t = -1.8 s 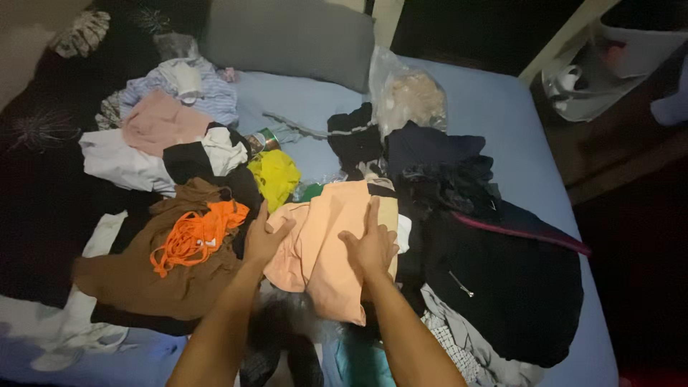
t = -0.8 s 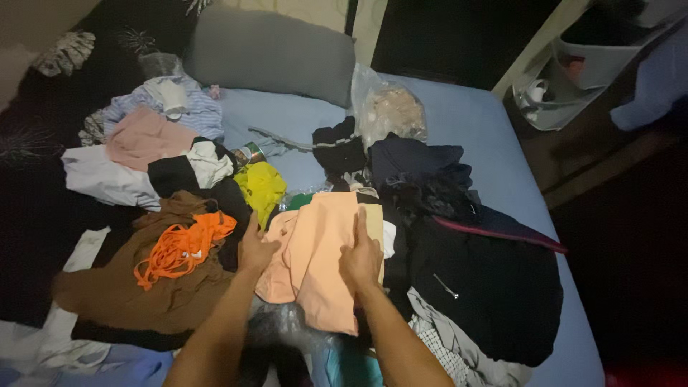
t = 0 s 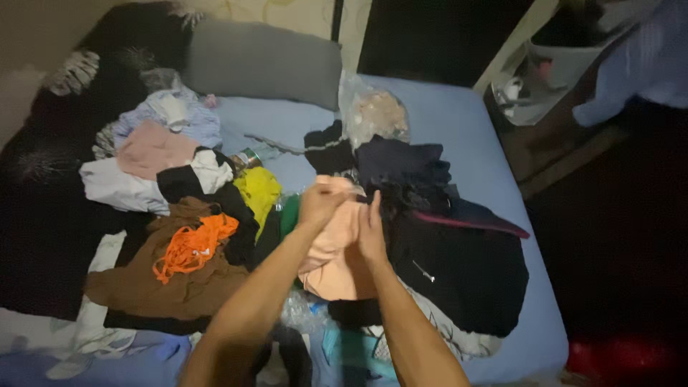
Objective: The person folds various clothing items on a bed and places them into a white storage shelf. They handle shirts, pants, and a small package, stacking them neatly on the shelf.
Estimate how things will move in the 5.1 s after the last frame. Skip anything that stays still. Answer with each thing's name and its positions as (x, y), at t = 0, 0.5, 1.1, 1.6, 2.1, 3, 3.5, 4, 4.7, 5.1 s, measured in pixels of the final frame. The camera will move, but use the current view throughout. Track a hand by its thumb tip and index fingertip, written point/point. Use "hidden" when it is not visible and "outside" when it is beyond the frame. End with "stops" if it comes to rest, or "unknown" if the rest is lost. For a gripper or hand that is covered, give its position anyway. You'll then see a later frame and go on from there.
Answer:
peach shorts: (339, 241) (340, 237) (342, 238) (361, 238) (395, 220) (548, 372) outside hidden hidden hidden
left hand: (343, 195)/(331, 190) (328, 211)/(314, 191) (332, 220)/(327, 220) (357, 229)/(352, 203) (386, 199)/(378, 163) (558, 339)/(578, 275) outside unknown
right hand: (362, 206)/(376, 188) (354, 224)/(389, 208) (352, 226)/(387, 222) (385, 233)/(417, 227) (428, 215)/(460, 195) outside outside unknown

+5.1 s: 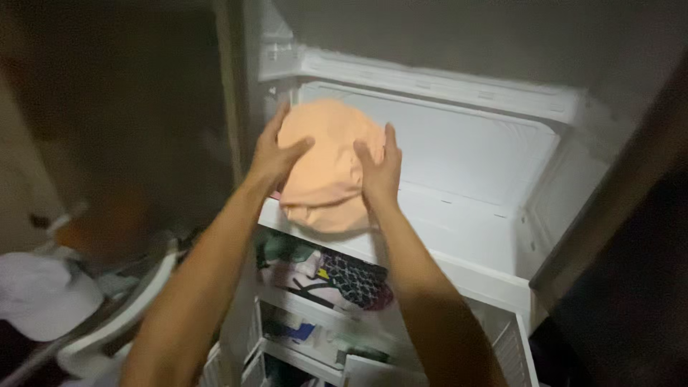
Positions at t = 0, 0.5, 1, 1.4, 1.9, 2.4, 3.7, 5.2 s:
peach shorts: (328, 164) (349, 102) (341, 129) (345, 128) (342, 128) (330, 137) hidden hidden
left hand: (311, 140)/(288, 106) (335, 76)/(314, 37) (330, 116)/(310, 83) (332, 118)/(313, 87) (326, 124)/(307, 93) (273, 150)/(246, 114) unknown
right hand: (357, 142)/(389, 125) (380, 79)/(405, 64) (362, 120)/(380, 105) (367, 125)/(388, 111) (368, 123)/(392, 106) (317, 149)/(350, 126) unknown

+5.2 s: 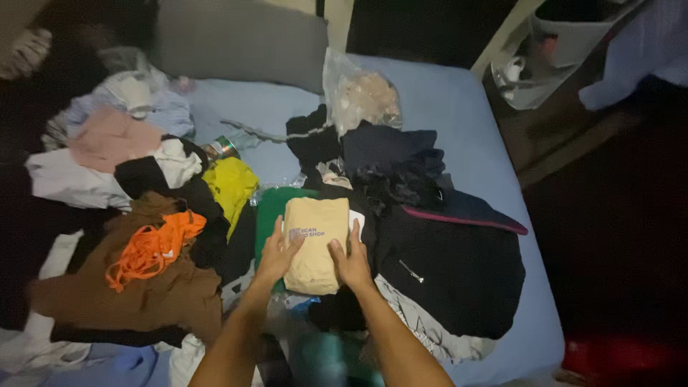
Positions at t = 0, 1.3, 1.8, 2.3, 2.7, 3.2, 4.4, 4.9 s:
brown paper bag with QR code: (316, 244) (380, 159) (392, 126) (406, 123) (416, 125) (428, 150) (452, 161) (451, 163)
left hand: (304, 238)/(281, 216) (369, 162)/(350, 117) (389, 107)/(338, 33) (394, 85)/(370, 5) (412, 83)/outside (434, 56)/(428, 33) (468, 67)/outside (465, 53)/outside
right hand: (333, 244)/(359, 222) (385, 177)/(447, 135) (401, 121)/(481, 81) (417, 107)/(492, 60) (423, 111)/(529, 24) (482, 89)/(500, 54) (496, 84)/(546, 34) (479, 114)/(576, 45)

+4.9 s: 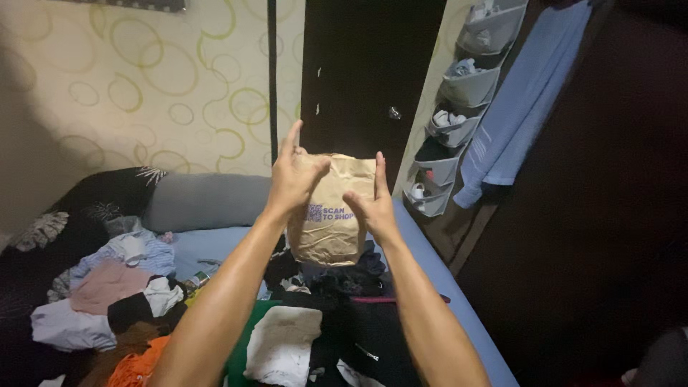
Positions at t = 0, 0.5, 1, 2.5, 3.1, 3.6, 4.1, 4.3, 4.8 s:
brown paper bag with QR code: (332, 210) (352, 185) (356, 171) (540, 245) outside hidden hidden hidden hidden
left hand: (328, 165)/(299, 123) (341, 198)/(305, 143) (347, 190)/(307, 137) (510, 278)/(480, 199) outside unknown
right hand: (348, 194)/(380, 154) (376, 170)/(412, 146) (358, 199)/(410, 160) (544, 284)/(623, 264) unknown

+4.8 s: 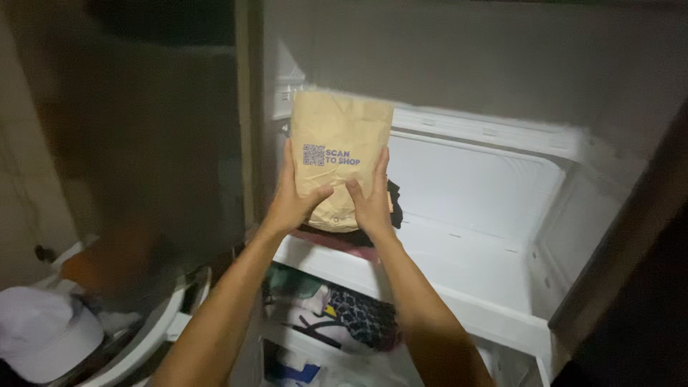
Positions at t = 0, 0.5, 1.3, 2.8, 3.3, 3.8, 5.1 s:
brown paper bag with QR code: (339, 159) (386, 150) (427, 171) (422, 182) (422, 185) (421, 186) (413, 184)
left hand: (330, 189)/(287, 139) (372, 170)/(339, 127) (414, 182)/(390, 145) (419, 184)/(411, 168) (420, 189)/(410, 172) (421, 189)/(409, 169) (386, 200)/(366, 173)
right hand: (348, 178)/(389, 148) (388, 163)/(424, 139) (423, 177)/(457, 159) (417, 186)/(448, 166) (421, 193)/(447, 169) (421, 194)/(447, 170) (401, 199)/(445, 176)

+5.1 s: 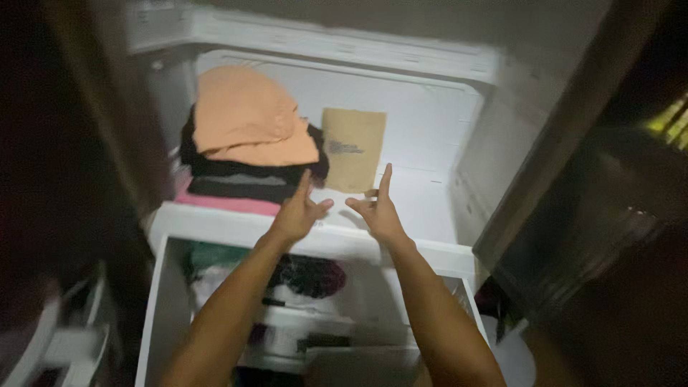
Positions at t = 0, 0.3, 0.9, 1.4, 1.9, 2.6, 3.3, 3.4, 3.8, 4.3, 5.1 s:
left hand: (331, 204)/(302, 169) (295, 238)/(240, 202) outside unknown
right hand: (349, 201)/(394, 167) (309, 236)/(356, 186) outside/(140, 312) unknown

